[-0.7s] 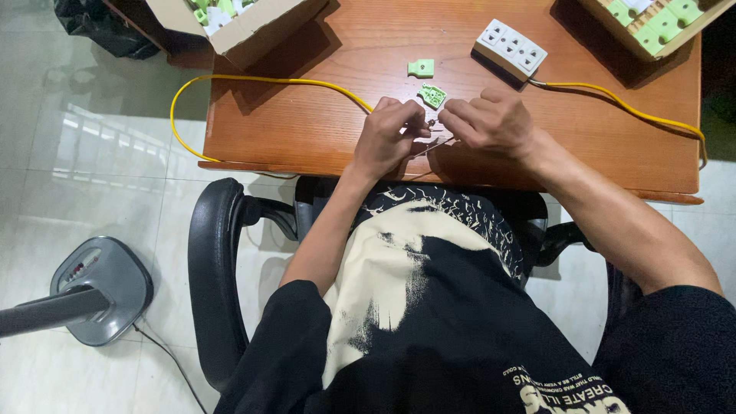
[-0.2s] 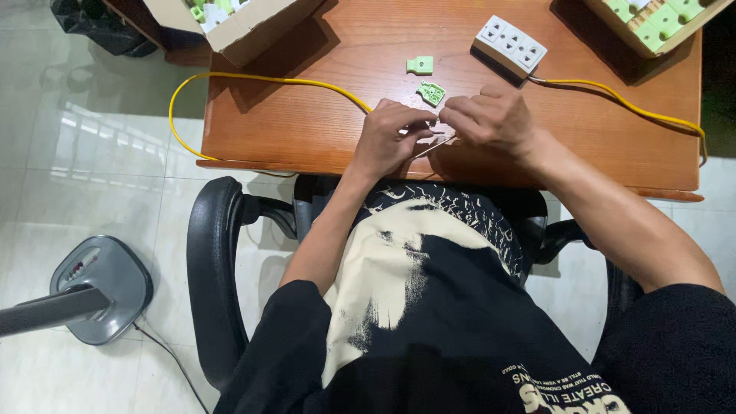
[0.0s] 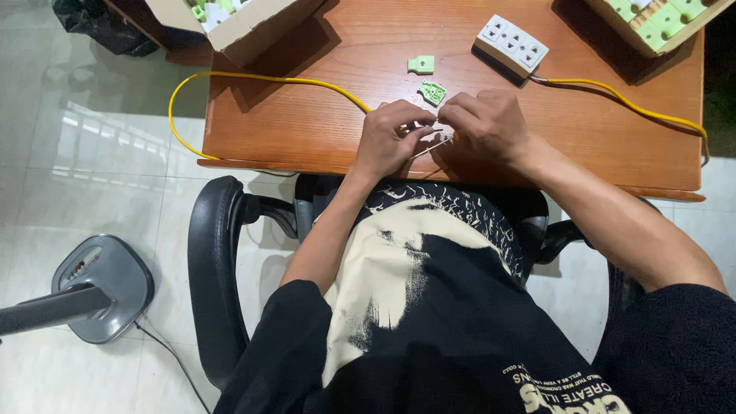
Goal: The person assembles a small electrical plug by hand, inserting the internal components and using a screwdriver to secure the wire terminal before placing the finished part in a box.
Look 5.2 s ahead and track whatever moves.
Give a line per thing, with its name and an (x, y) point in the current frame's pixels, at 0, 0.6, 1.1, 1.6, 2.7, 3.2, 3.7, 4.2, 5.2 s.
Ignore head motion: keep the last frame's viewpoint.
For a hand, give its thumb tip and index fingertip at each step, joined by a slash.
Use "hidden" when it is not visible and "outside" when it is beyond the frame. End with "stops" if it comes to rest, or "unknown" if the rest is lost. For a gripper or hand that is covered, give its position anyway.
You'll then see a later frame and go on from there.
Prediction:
yellow-handled screwdriver: (446, 140) (447, 130) (447, 133) (444, 132) (443, 135) (442, 135) (443, 132) (444, 122) (465, 77)
metal plug pins: (434, 123) (428, 122) (425, 121) (423, 122) (424, 118) (422, 116) (423, 119) (424, 111) (425, 109)
left hand: (435, 130)/(436, 121) (424, 124)/(425, 105) (415, 124)/(418, 117) (415, 123)/(417, 118) (416, 120)/(420, 112) (414, 117)/(416, 106) (418, 120)/(419, 111) (423, 115)/(419, 108) (421, 107)/(419, 110)
right hand: (449, 119)/(441, 115) (434, 120)/(439, 120) (435, 125)/(435, 117) (437, 127)/(432, 118) (438, 127)/(431, 114) (432, 124)/(431, 121) (434, 125)/(430, 118) (430, 114)/(431, 108) (459, 73)/(466, 75)

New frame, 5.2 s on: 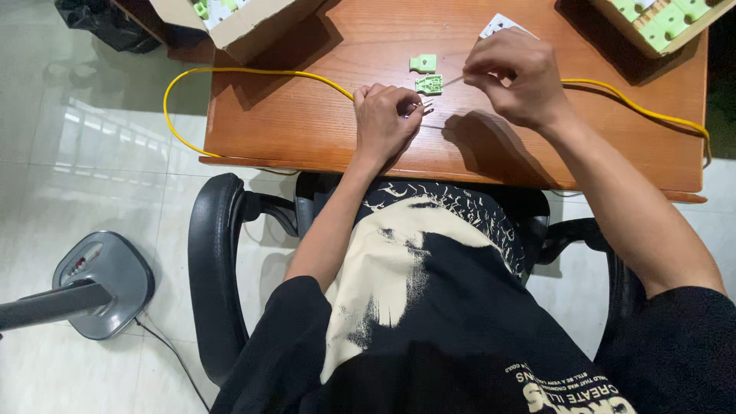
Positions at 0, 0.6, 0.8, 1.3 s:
yellow-handled screwdriver: (467, 76) (444, 91) (441, 90) (432, 78)
right hand: (461, 71)/(468, 74) (445, 88)/(444, 82) (426, 99)/(437, 65) (417, 84)/(449, 60)

